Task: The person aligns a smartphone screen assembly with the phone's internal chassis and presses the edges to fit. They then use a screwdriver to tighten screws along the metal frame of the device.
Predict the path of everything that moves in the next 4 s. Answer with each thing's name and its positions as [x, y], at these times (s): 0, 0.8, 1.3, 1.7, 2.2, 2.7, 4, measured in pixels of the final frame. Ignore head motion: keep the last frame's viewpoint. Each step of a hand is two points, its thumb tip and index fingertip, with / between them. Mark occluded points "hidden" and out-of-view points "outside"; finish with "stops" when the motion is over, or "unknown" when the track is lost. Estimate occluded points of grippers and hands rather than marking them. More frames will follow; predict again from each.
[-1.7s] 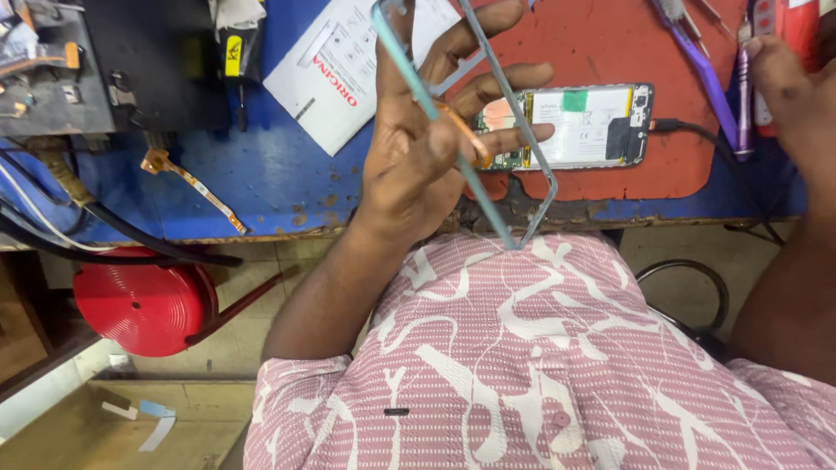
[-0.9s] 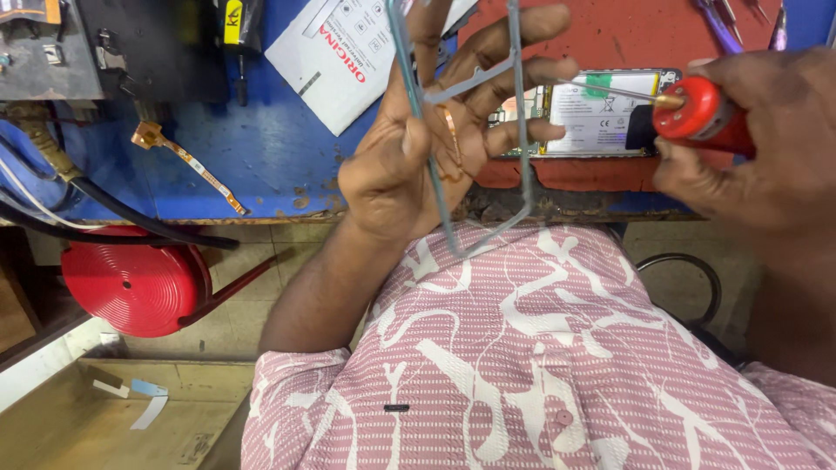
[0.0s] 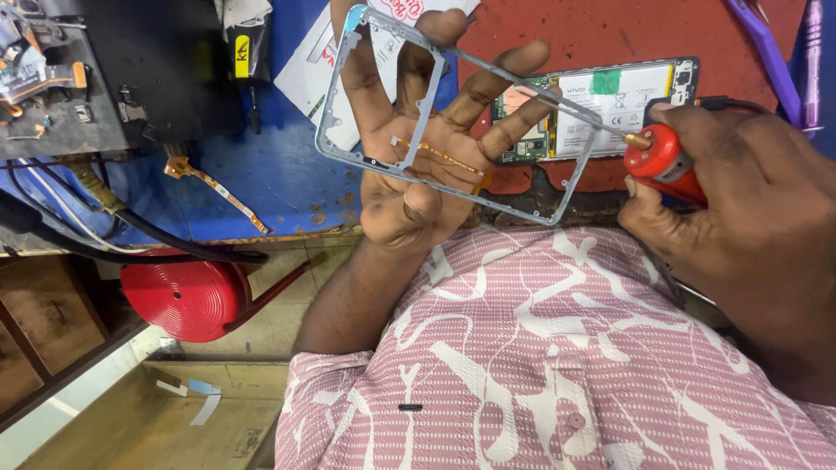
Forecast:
gray-blue phone frame: [455, 117] [334, 102] [375, 109] [553, 124] [572, 137] [573, 138] [550, 135]
red bottle-shaped tool with needle tip: [666, 162] [652, 135] [699, 94] [802, 48] [775, 187] [776, 190] [756, 166]
opened smartphone with exposed battery: [594, 111] [606, 110] [653, 56] [719, 34] [765, 75] stops
left hand: [426, 202]/[355, 22] [328, 182]/[186, 31] [385, 184]/[238, 37] [546, 175]/[461, 59] [580, 197]/[582, 117] [593, 188]/[606, 101] [554, 192]/[572, 176]
right hand: [624, 182]/[674, 119] [621, 163]/[662, 102] [657, 125]/[716, 68] [726, 97]/[777, 58] [739, 201]/[782, 158] [749, 198]/[789, 166] [734, 175]/[766, 145]

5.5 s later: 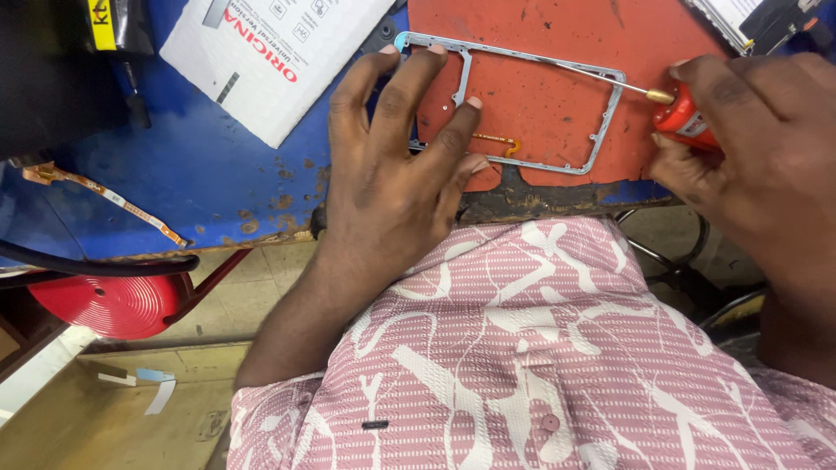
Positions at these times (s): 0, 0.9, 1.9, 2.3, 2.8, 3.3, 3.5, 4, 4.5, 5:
gray-blue phone frame: [503, 104] [501, 108] [500, 117] [493, 118] [486, 117] [485, 117] [479, 116] [475, 126] [447, 55] [479, 60]
red bottle-shaped tool with needle tip: [688, 117] [646, 110] [607, 110] [606, 109] [609, 105] [578, 100] [563, 98] [671, 97] [637, 150] [550, 191]
left hand: [481, 164]/[467, 112] [479, 170]/[460, 109] [464, 169]/[448, 113] [463, 165]/[424, 92] [469, 164]/[408, 84] [456, 163]/[391, 75] [456, 163]/[384, 75] [430, 178]/[372, 69] [477, 143]/[360, 62] [451, 160]/[390, 95]
right hand: [671, 132]/[697, 86] [626, 135]/[643, 76] [582, 145]/[593, 62] [579, 151]/[592, 63] [585, 136]/[597, 64] [569, 131]/[567, 54] [553, 131]/[549, 49] [632, 128]/[658, 67] [600, 170]/[616, 99] [542, 215]/[543, 147]

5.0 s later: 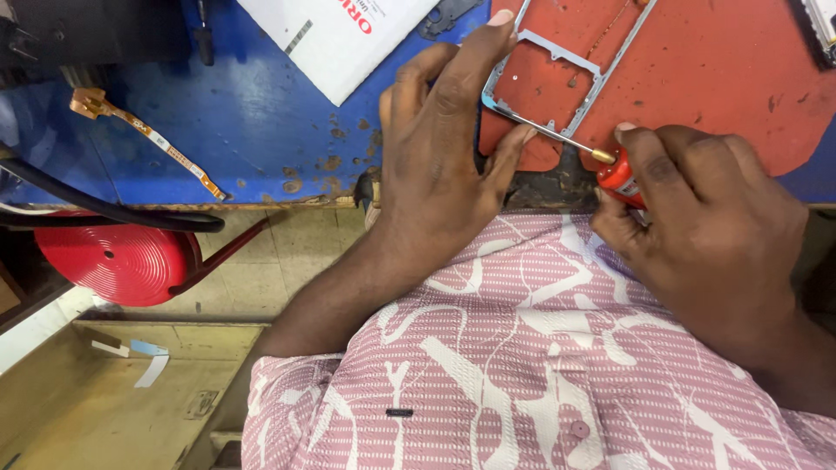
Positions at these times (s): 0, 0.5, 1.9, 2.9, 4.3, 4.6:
gray-blue phone frame: [581, 33] [574, 34] [562, 33] [569, 35] [591, 10] [591, 10]
red bottle-shaped tool with needle tip: [624, 178] [624, 184] [681, 188] [637, 190] [612, 268] [775, 189]
left hand: [520, 138]/[490, 56] [521, 140]/[487, 61] [521, 127]/[485, 46] [493, 130]/[490, 64] [394, 204]/[397, 206] [309, 108]/[301, 117]
right hand: [607, 204]/[630, 131] [604, 217]/[629, 138] [677, 196]/[681, 139] [617, 209]/[640, 141] [634, 277]/[623, 231] [710, 202]/[770, 145]

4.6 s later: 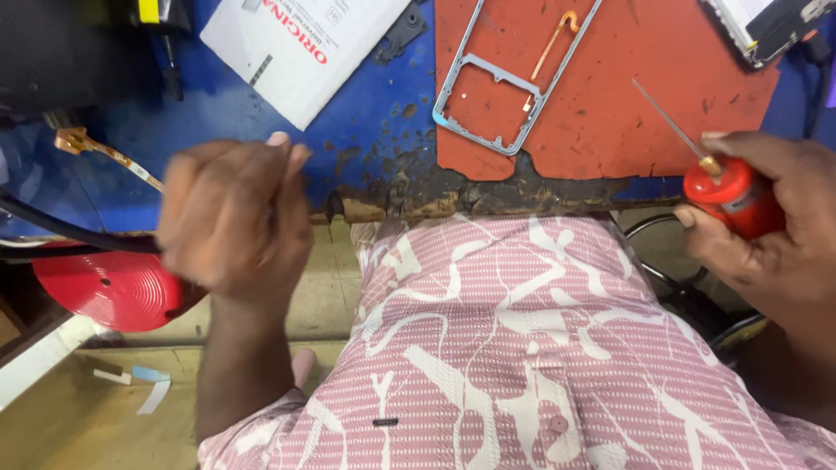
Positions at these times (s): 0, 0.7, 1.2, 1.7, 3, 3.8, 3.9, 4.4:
gray-blue phone frame: [520, 43] [518, 72] [546, 97] [554, 96] stops
red bottle-shaped tool with needle tip: [733, 196] [722, 173] [699, 167] [703, 174] [706, 171] [691, 153] [702, 156] [711, 152]
left hand: [279, 149]/[273, 158] [486, 181]/[467, 103] [500, 185]/[485, 98] [499, 186]/[483, 105] [504, 192]/[484, 112] stops
right hand: [675, 210]/[723, 154] [682, 182]/[725, 134] [687, 179]/[719, 143] [684, 185]/[725, 149] [673, 183]/[723, 134] [678, 166]/[713, 120] [683, 171]/[718, 122] [688, 172]/[729, 126]

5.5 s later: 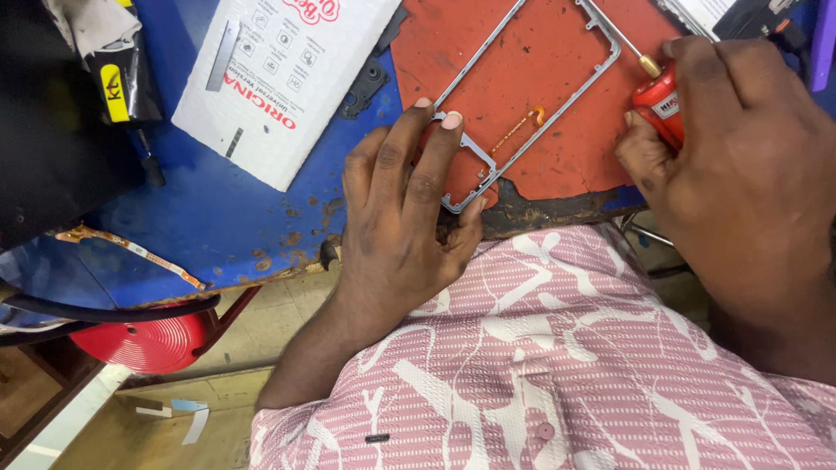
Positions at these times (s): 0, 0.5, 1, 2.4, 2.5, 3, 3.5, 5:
gray-blue phone frame: [506, 103] [498, 88] [482, 88] [492, 101] stops
red bottle-shaped tool with needle tip: [661, 102] [737, 5] hidden [648, 101] [645, 100] [633, 106] [633, 107] [633, 54]
left hand: [480, 196]/[444, 127] [457, 191]/[433, 112] [448, 184]/[409, 109] [479, 195]/[395, 134] [479, 196]/[394, 132] [478, 196]/[394, 134] [478, 197]/[393, 134] [458, 189]/[406, 131]
right hand: [646, 119]/[678, 67] [712, 42]/[716, 12] [690, 39]/[691, 0] [665, 141]/[667, 85] [666, 143]/[664, 85] [652, 145]/[652, 82] [649, 145]/[651, 82] [664, 45]/[631, 10]

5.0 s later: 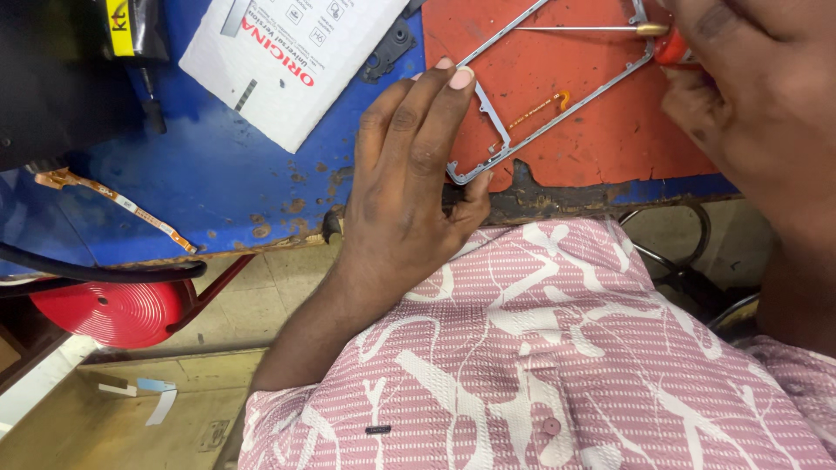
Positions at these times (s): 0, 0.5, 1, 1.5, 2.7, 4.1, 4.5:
gray-blue phone frame: [536, 78] [535, 84] [530, 86] [534, 85] [529, 83] [513, 80] [525, 80]
red bottle-shaped tool with needle tip: [674, 46] [699, 58] [693, 55] [676, 60] [633, 71] [585, 84] [582, 161]
left hand: [485, 169]/[454, 95] [484, 172]/[452, 99] [479, 176]/[451, 101] [483, 174]/[453, 98] [477, 174]/[444, 103] [481, 176]/[425, 112] [505, 201]/[450, 112]
right hand: [704, 40]/outside [715, 88]/[698, 32] [719, 88]/[708, 29] [681, 64]/[676, 14] [661, 67]/[639, 24] [615, 94]/[584, 31] [568, 185]/[575, 112]

